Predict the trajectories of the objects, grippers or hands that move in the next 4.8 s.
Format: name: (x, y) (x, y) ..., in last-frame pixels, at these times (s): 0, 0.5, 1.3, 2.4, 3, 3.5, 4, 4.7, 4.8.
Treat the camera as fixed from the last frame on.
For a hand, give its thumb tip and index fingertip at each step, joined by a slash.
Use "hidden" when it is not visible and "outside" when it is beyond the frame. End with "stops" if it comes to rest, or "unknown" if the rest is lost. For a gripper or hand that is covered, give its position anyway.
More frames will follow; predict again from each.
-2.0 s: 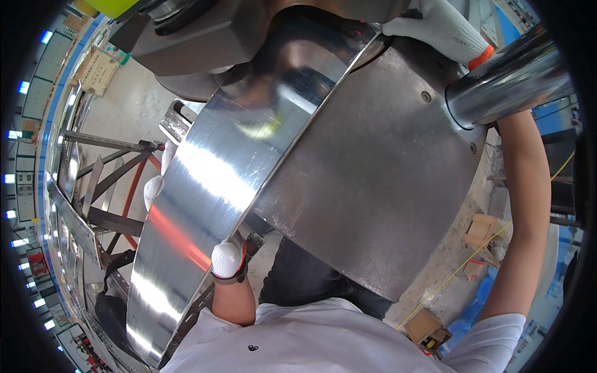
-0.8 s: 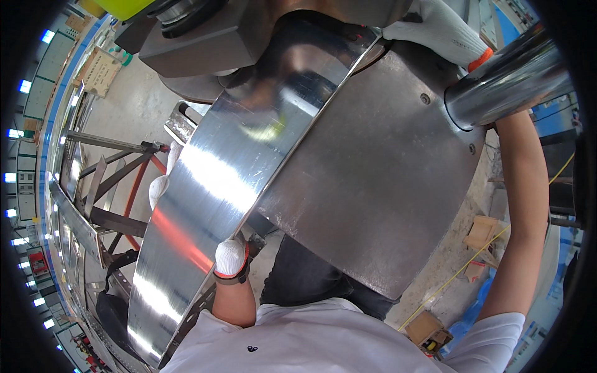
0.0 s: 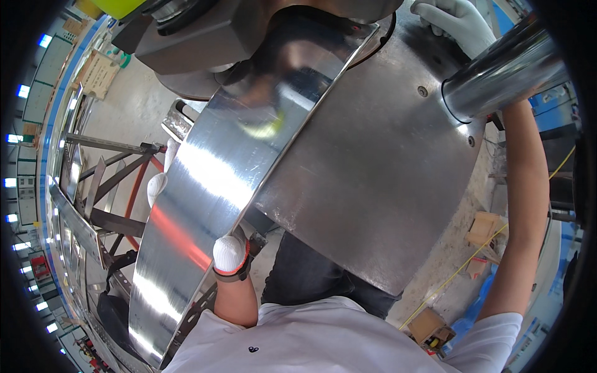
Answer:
right hand: (422, 9)/(419, 13) (422, 9)/(418, 12) (421, 8)/(418, 12) (416, 12)/(414, 13) (415, 18)/(415, 19) (400, 23)/(394, 16) (394, 19)/(395, 16) stops

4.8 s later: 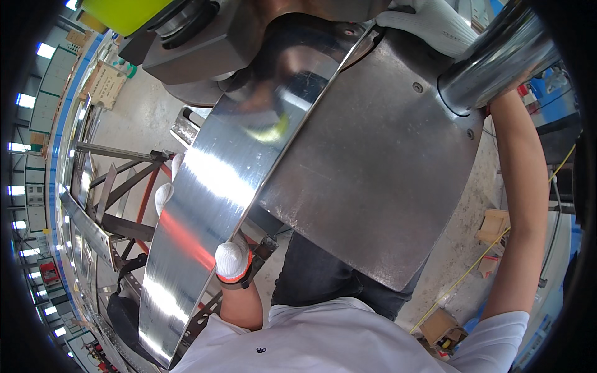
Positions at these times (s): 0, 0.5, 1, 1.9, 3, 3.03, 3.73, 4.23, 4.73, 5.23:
long shiny metal strip: (220, 181) (222, 180) (228, 172) (223, 176) (223, 179) (221, 181) (262, 181) (228, 247) (269, 244) (249, 218)
left hand: (229, 249)/(166, 179) (230, 251)/(167, 178) (228, 243)/(169, 181) (232, 244)/(169, 181) (228, 245)/(167, 180) (230, 245)/(169, 180) (265, 250)/(197, 189) (271, 261)/(227, 235) (235, 275)/(234, 281) (171, 305)/(169, 303)
right hand: (388, 19)/(389, 16) (390, 17)/(388, 13) (388, 19)/(389, 12) (386, 19)/(385, 12) (392, 19)/(390, 15) (393, 19)/(390, 14) (419, 34)/(416, 29) unknown

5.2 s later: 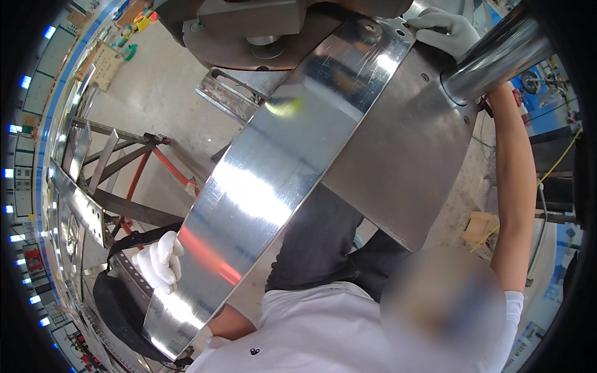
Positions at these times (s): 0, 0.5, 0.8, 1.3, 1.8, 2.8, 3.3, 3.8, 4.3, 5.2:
left hand: (168, 283)/(165, 282) (150, 274)/(161, 289) (157, 284)/(158, 287) (159, 287)/(161, 288) (150, 277)/(160, 285) (147, 275)/(160, 287) (145, 271)/(161, 286) (144, 272)/(158, 287) (162, 289)/(160, 288) (155, 281)/(163, 290)

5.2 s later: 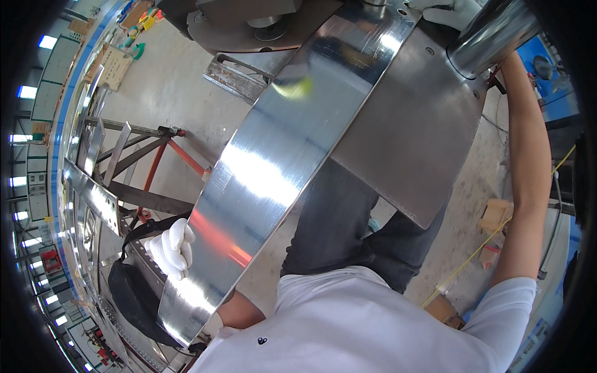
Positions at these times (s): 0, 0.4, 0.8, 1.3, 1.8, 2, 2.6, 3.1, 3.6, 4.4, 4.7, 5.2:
long shiny metal strip: (273, 160) (271, 163) (263, 161) (248, 162) (284, 136) (283, 137) (291, 143) (323, 90) (388, 35) (404, 16) (402, 16) (399, 3)
left hand: (167, 263)/(175, 273) (157, 253)/(173, 271) (148, 244)/(164, 270) (141, 247)/(149, 266) (184, 178)/(201, 197) (192, 145)/(214, 172) (153, 287)/(149, 259) (169, 284)/(162, 256) (233, 156)/(224, 121) (337, 173)/(255, 114) (332, 171)/(258, 114) (343, 161)/(267, 92)
right hand: (428, 16)/(417, 8) (429, 16)/(418, 9) (432, 16)/(420, 9) (429, 9)/(420, 2) (426, 2)/outside outside (447, 3)/outside outside outside stops

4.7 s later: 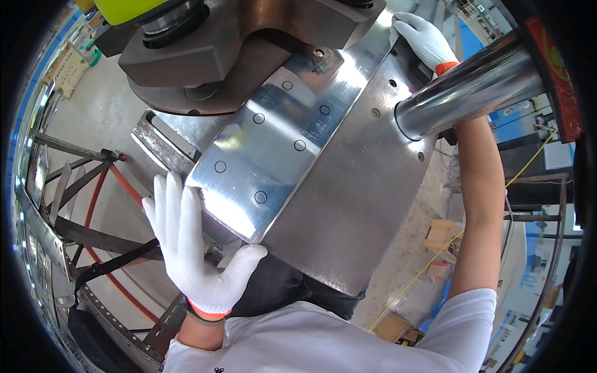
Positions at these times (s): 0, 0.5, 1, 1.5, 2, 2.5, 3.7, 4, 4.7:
long shiny metal strip: (355, 65) (355, 61) (358, 59) (361, 58) (323, 74) (345, 72) (366, 96) (344, 75) (344, 98)
left hand: (263, 241)/(187, 185) (274, 234)/(195, 165) (255, 230)/(201, 160) (259, 229)/(203, 163) (208, 208)/(181, 160) (208, 146)/(189, 156) (230, 212)/(222, 222) (204, 164)/(212, 191) (185, 212)/(207, 235)

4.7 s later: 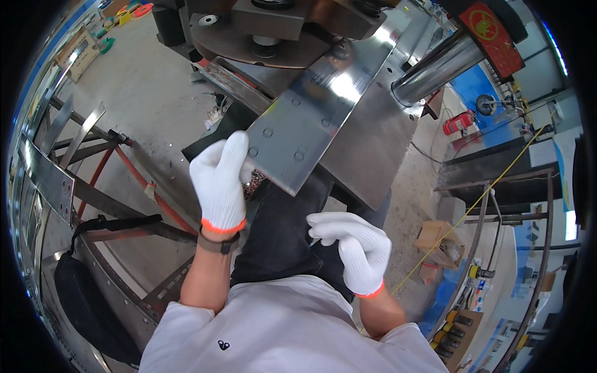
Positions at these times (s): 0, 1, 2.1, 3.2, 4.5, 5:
long shiny metal strip: (362, 62) (338, 189) (396, 277) (310, 273) (226, 173) (259, 153)
left hand: (238, 133)/(248, 160) (290, 165)/(370, 232) (382, 262)/(419, 265) (283, 337)/(327, 254) (168, 301)/(126, 246) (200, 268)/(144, 228)
right hand: (330, 244)/(315, 228) (264, 348)/(249, 327) (391, 368)/(380, 365) (433, 309)/(429, 302) (483, 91)/(474, 81) (379, 61)/(370, 49)

